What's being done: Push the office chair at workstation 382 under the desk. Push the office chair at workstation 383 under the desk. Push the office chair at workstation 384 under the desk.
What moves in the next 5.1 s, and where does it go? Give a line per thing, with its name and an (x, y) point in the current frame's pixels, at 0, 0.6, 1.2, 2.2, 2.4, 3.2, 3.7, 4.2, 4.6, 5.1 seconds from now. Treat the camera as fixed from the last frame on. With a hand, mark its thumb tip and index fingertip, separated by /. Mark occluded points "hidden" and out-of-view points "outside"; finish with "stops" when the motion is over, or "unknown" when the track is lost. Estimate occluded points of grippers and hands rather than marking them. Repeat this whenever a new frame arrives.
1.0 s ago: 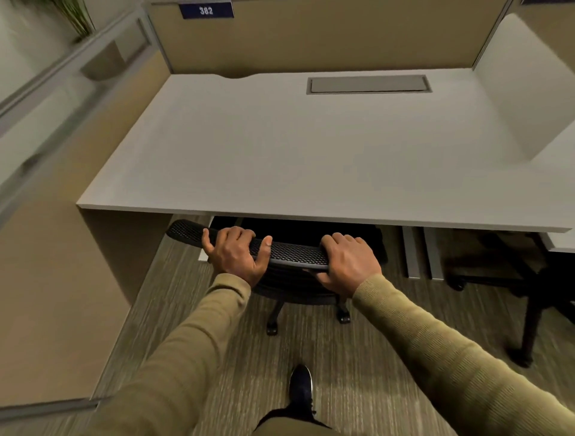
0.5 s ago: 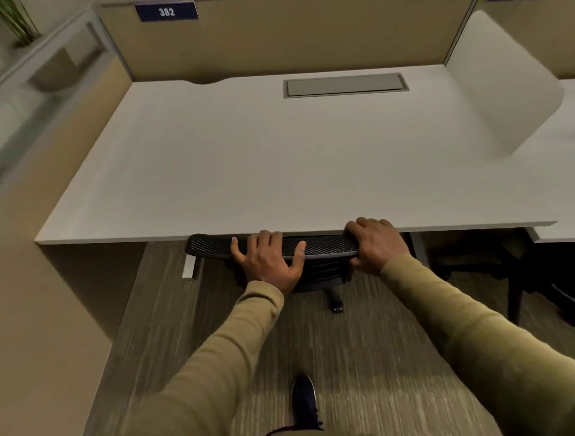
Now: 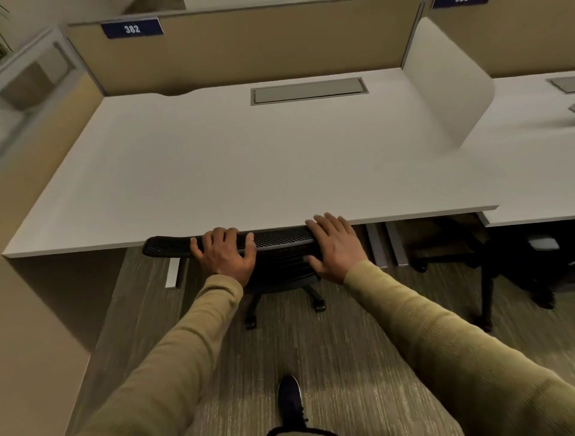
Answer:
black mesh-back office chair: (274, 265) (244, 253) (244, 253) (244, 253) (244, 253) (244, 253) (244, 253) (244, 253) (244, 253) hidden
black mesh-back office chair: (521, 256) (521, 256) (521, 256) outside outside outside outside outside outside (455, 244)
left hand: (248, 235)/(237, 241) (476, 291)/(444, 249) outside outside outside outside outside outside outside outside
right hand: (305, 256)/(308, 220) (512, 324)/(528, 280) outside outside outside outside outside outside outside outside

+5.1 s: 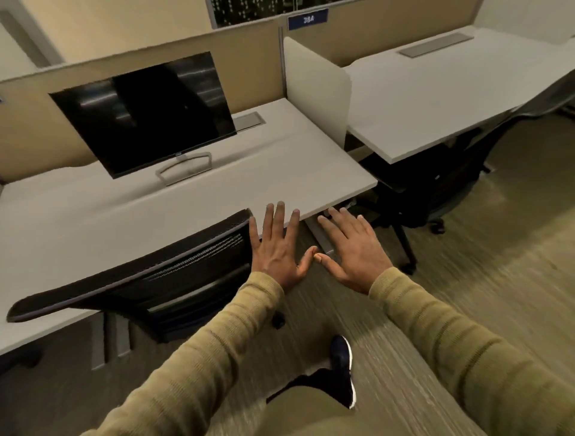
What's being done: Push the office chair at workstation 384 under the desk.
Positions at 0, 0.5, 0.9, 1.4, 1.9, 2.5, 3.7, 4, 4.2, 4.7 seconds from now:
black mesh-back office chair: (445, 180) (445, 180) (445, 180) (445, 180) (554, 114) (572, 106) outside outside stops
left hand: (318, 246)/(298, 208) (406, 186)/(391, 154) (474, 155)/(460, 126) outside/(547, 100) (555, 114)/(522, 112) (571, 113)/(546, 114) outside outside outside/(571, 76) outside/(571, 75)
right hand: (322, 253)/(327, 216) (413, 181)/(416, 155) (479, 143)/(482, 119) outside/(572, 86) outside/(546, 92) outside/(564, 99) outside outside outside outside

